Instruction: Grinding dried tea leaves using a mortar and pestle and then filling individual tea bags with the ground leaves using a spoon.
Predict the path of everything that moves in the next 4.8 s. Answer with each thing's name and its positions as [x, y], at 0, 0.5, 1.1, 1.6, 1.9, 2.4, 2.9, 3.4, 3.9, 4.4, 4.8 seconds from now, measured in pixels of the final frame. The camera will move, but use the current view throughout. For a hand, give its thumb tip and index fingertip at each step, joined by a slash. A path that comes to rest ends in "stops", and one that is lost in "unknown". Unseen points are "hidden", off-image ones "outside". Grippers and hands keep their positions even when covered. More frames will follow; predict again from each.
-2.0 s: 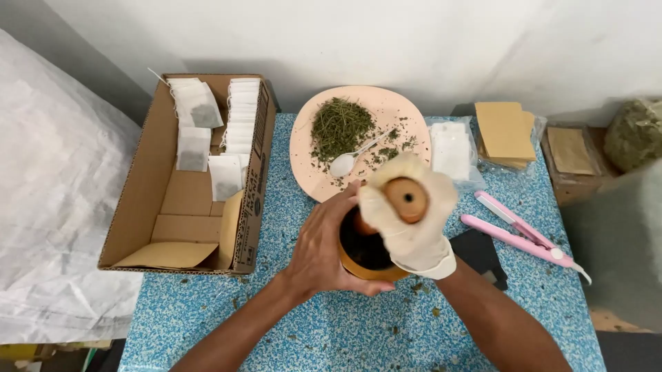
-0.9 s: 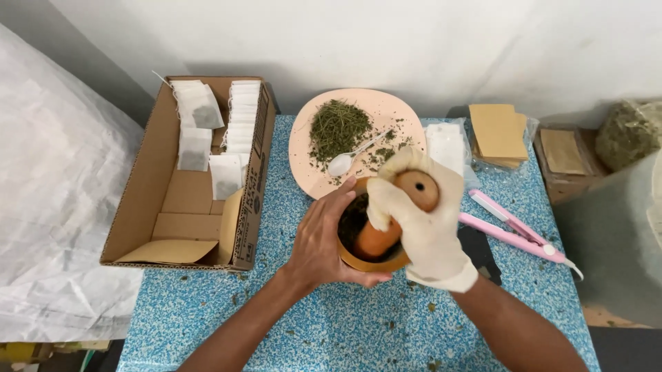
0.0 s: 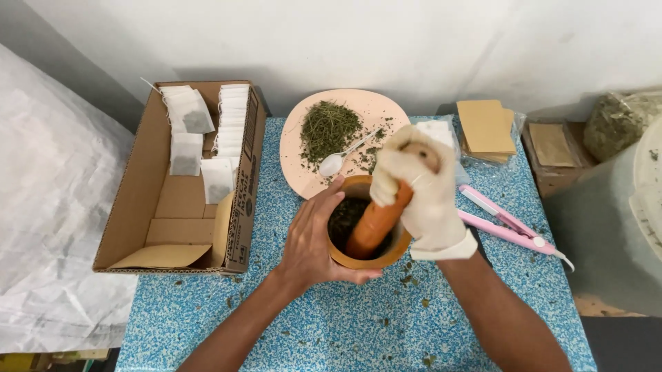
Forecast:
wooden pestle: [386, 210] [386, 175] [384, 176] [381, 202] [381, 200] [406, 197] [372, 205] [368, 194] [382, 208] [360, 201] [372, 192]
wooden mortar: [369, 224] [367, 224] [367, 225] [368, 222] [370, 223] [369, 222] [365, 228] [358, 230] [358, 228] [358, 236] [358, 234]
right hand: [381, 154]/[386, 157] [387, 119]/[393, 126] [358, 144]/[363, 148] [362, 160]/[370, 166] [371, 164]/[375, 158] [388, 175]/[389, 185] [349, 170]/[350, 177] [324, 166]/[338, 163] [346, 181]/[353, 190] [346, 144]/[352, 160] [336, 164]/[356, 164]

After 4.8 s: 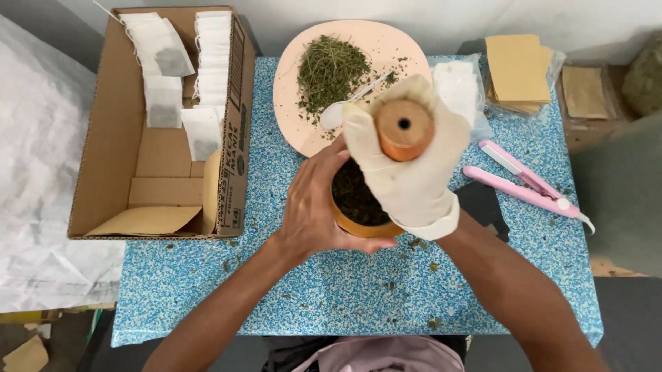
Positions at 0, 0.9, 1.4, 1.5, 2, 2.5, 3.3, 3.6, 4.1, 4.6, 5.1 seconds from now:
wooden pestle: [395, 148] [391, 178] [409, 155] [421, 165] [398, 136] [415, 148] [403, 158] [398, 127] [404, 183] [387, 141] [395, 171]
wooden mortar: [369, 196] [362, 196] [377, 185] [378, 185] [374, 188] [376, 189] [373, 188] [375, 186] [373, 189] [375, 196] [370, 199]
right hand: [349, 111]/[375, 111] [343, 141]/[364, 141] [430, 72]/[427, 105] [396, 100]/[405, 133] [401, 55]/[409, 95] [368, 118]/[379, 126] [363, 108]/[381, 123] [394, 48]/[406, 69] [360, 172]/[379, 179] [352, 76]/[372, 98] [340, 154]/[362, 162]

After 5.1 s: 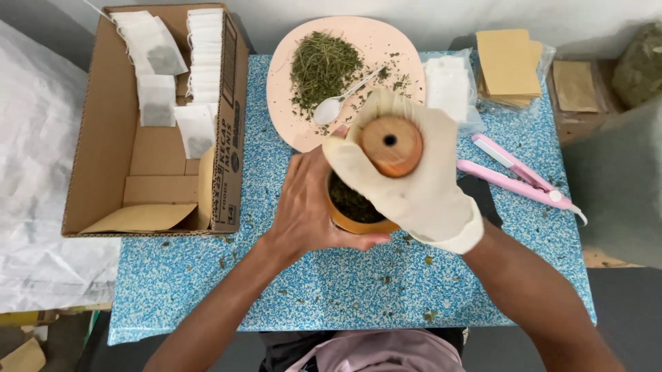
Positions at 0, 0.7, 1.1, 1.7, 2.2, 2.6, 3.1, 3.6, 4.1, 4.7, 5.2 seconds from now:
wooden pestle: [385, 160] [378, 159] [398, 153] [376, 148] [409, 146] [389, 132] [411, 147] [386, 142] [381, 138] [379, 147] [383, 122]
wooden mortar: [364, 192] [366, 187] [366, 186] [366, 188] [369, 181] [372, 180] [369, 181] [367, 185] [364, 186] [369, 189] [369, 183]
right hand: [331, 145]/[353, 152] [340, 95]/[360, 132] [358, 115]/[376, 121] [358, 75]/[374, 103] [379, 99]/[393, 113] [400, 39]/[401, 82] [376, 99]/[393, 113] [365, 76]/[385, 100] [348, 96]/[364, 103] [353, 90]/[367, 125] [382, 43]/[391, 80]

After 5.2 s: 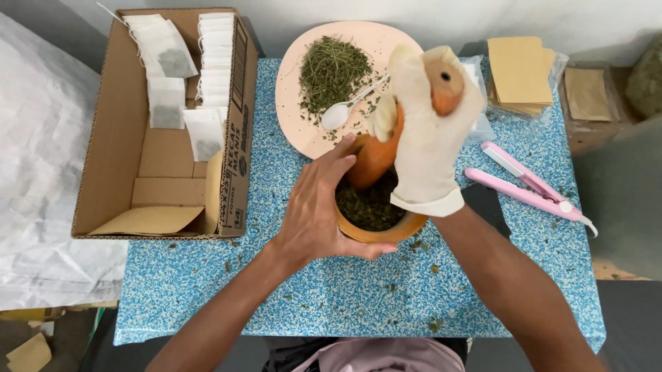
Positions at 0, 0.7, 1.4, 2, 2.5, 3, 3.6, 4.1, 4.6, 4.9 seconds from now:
wooden pestle: [396, 134] [393, 156] [387, 174] [393, 137] [406, 161] [380, 172] [394, 153] [426, 182] [402, 162] [402, 193]
right hand: [398, 55]/[406, 91] [344, 129]/[363, 129] [359, 116]/[371, 146] [373, 67]/[393, 93] [384, 86]/[396, 104] [355, 97]/[358, 114] [373, 95]/[388, 102] [391, 132]/[411, 151] [372, 131]/[389, 131] [368, 160]/[378, 160]

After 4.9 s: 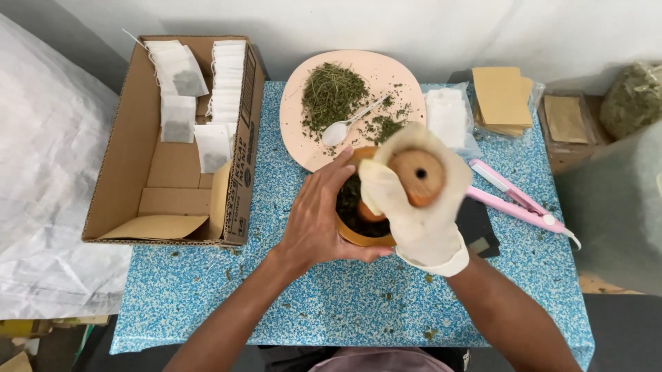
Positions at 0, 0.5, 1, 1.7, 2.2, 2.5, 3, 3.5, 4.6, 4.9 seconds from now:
wooden pestle: [397, 192] [389, 200] [389, 185] [373, 181] [353, 188] [360, 185] [411, 156] [428, 127] [332, 56] [321, 73]
left hand: [386, 258]/[352, 168] [388, 256]/[354, 170] [389, 256]/[355, 168] [388, 257]/[351, 166] [384, 258]/[344, 161] [389, 254]/[351, 163] [388, 253]/[347, 160] [392, 259]/[354, 160] [384, 183]/[387, 139] [385, 168]/[384, 144]
right hand: [368, 163]/[376, 164] [372, 175]/[382, 170] [359, 165]/[372, 163] [348, 168]/[366, 173] [315, 190]/[331, 192] [346, 150]/[369, 154] [357, 136]/[372, 138] [346, 158]/[363, 145] [388, 143]/[400, 103] [387, 176]/[398, 108]

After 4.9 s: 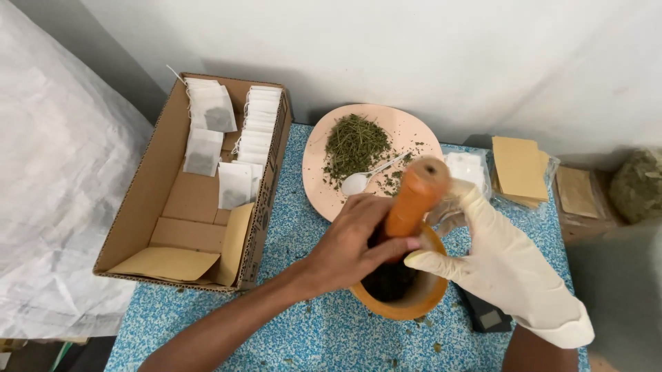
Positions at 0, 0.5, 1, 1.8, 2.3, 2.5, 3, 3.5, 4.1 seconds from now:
wooden pestle: [407, 215] [368, 187] [310, 209] [300, 215] [289, 252] stops
wooden mortar: [396, 273] [393, 265] [395, 268] [398, 267] [395, 267] [392, 265] [363, 248] [348, 231] [354, 214]
pink plate with dried tea leaves: [372, 165] [372, 165] [372, 165] [372, 165] [372, 165] [372, 165] [372, 165] [374, 189] [376, 261]
left hand: [415, 249]/[412, 217] [363, 195]/[329, 154] [311, 199]/[295, 176] [303, 209]/[304, 185] [385, 343]/[360, 216] [394, 321]/[352, 214] [380, 288]/[314, 211] [374, 269]/[336, 210] [380, 250]/[349, 193]
right hand: [413, 252]/[429, 183] [402, 232]/[400, 207] [412, 231]/[404, 205] [414, 231]/[408, 208] [417, 290]/[411, 258] [414, 284]/[416, 275] [389, 241]/[404, 214] [380, 255]/[412, 246] [375, 326]/[405, 322]

